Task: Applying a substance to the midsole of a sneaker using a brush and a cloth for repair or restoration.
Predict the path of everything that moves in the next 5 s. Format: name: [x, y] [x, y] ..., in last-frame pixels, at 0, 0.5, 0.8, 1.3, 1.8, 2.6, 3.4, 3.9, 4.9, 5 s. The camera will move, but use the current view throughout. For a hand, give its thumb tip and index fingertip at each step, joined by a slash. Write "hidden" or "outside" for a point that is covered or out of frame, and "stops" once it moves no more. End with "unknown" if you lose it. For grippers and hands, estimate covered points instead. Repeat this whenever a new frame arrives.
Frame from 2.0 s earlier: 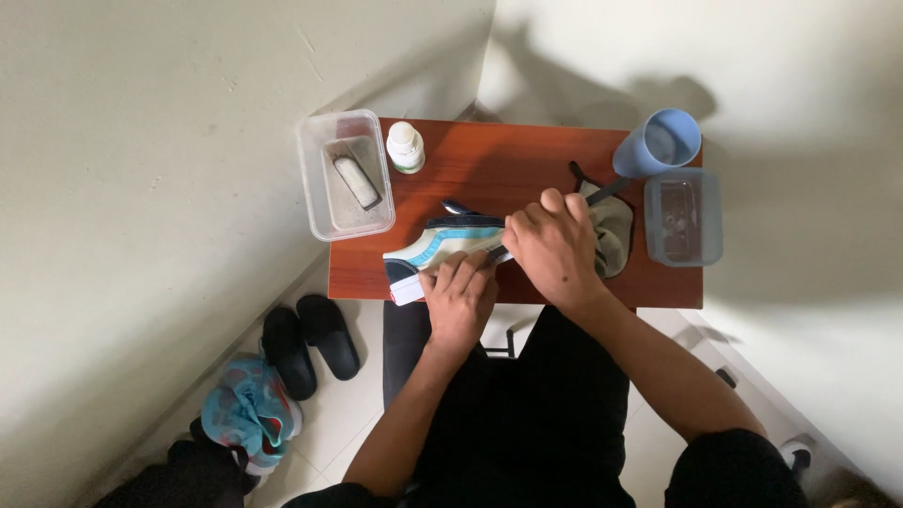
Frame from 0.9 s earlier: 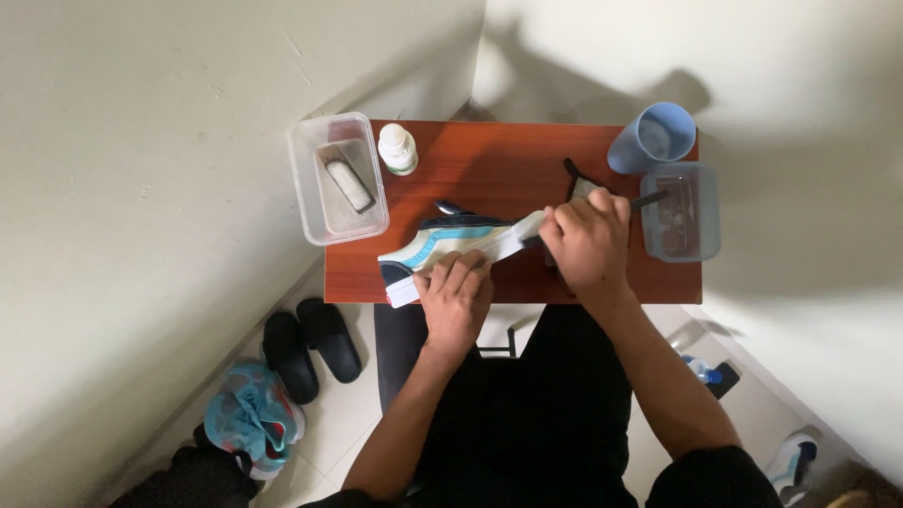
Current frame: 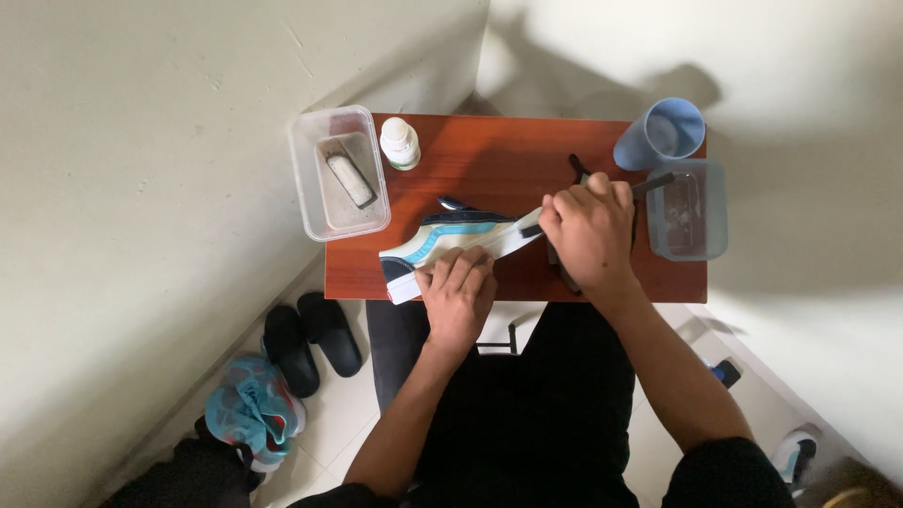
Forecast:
black toothbrush: [597, 206] [577, 203] [582, 209] [582, 213] [591, 214] [598, 198] [584, 205] [595, 211] [588, 210] [598, 204]
right hand: [552, 200]/[565, 224] [530, 201]/[545, 223] [534, 204]/[551, 225] [536, 210]/[549, 232] [545, 208]/[559, 229] [552, 191]/[565, 215] [537, 201]/[552, 223] [551, 204]/[562, 226] [544, 203]/[555, 225] [555, 197]/[564, 218]

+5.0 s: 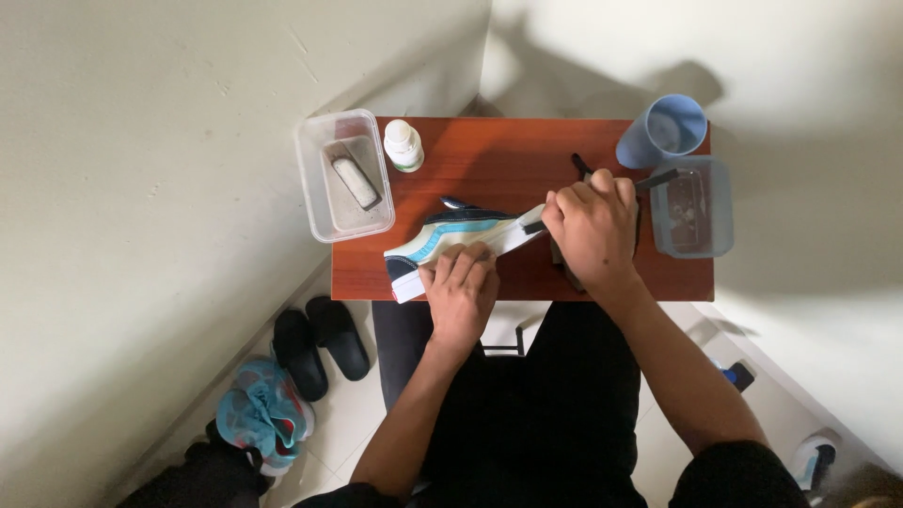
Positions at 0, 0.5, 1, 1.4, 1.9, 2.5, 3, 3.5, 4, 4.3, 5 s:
black toothbrush: [600, 202] [568, 213] [592, 203] [593, 199] [601, 207] [594, 214] [598, 200] [564, 209] [555, 215] [565, 212] [598, 210]
right hand: [557, 196]/[566, 216] [517, 216]/[532, 233] [545, 198]/[560, 220] [547, 195]/[562, 218] [558, 198]/[572, 221] [548, 206]/[565, 227] [550, 196]/[563, 219] [512, 211]/[531, 230] [508, 217]/[526, 232] [516, 214]/[531, 232] [553, 205]/[566, 227]

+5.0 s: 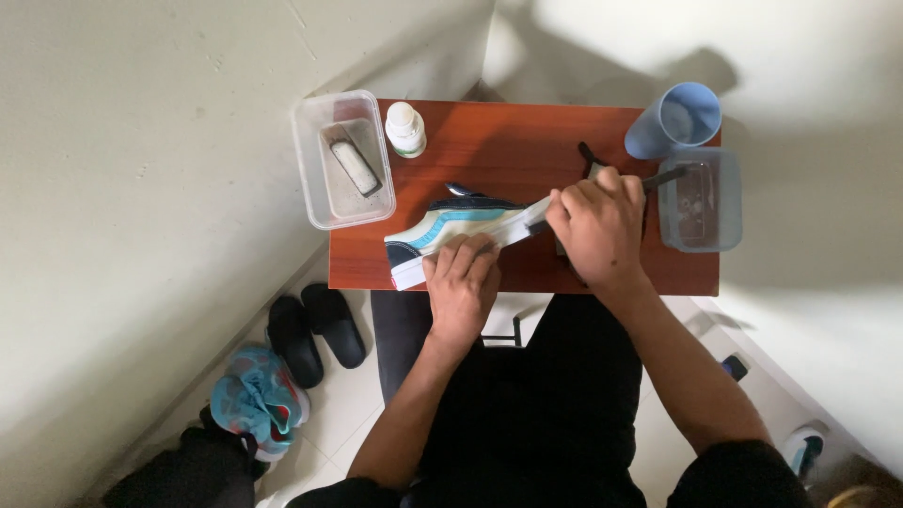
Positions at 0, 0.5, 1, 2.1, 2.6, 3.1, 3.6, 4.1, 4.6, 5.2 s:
black toothbrush: [607, 200] [603, 200] [611, 185] [592, 191] [591, 196] [630, 194] [606, 200] [613, 185] [580, 187] [595, 188]
right hand: [560, 194]/[573, 217] [558, 192]/[572, 217] [565, 176]/[579, 202] [543, 187]/[559, 206] [542, 191]/[559, 212] [585, 184]/[601, 209] [559, 192]/[573, 215] [566, 179]/[577, 205] [531, 185]/[545, 203] [545, 186]/[559, 202]

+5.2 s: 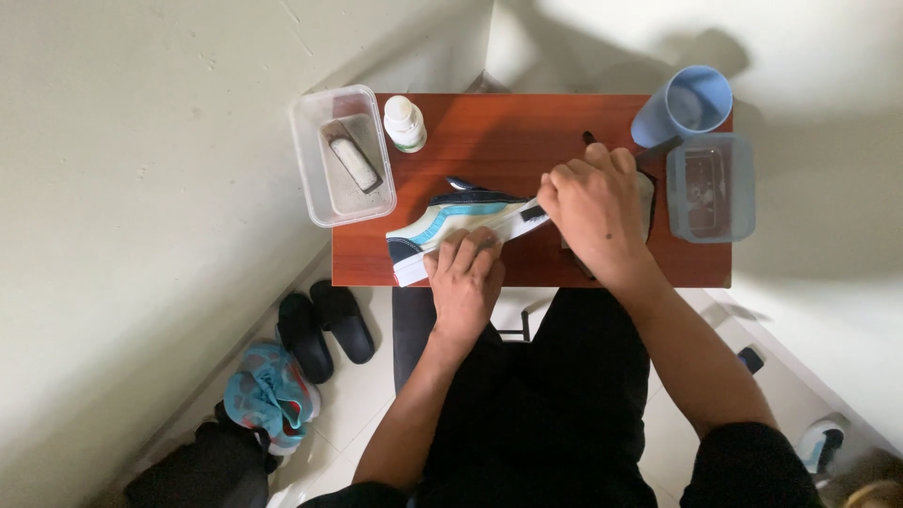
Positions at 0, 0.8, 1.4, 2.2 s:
right hand: [548, 178]/[563, 195] [563, 183]/[578, 208] [566, 177]/[580, 203] [537, 183]/[556, 201]

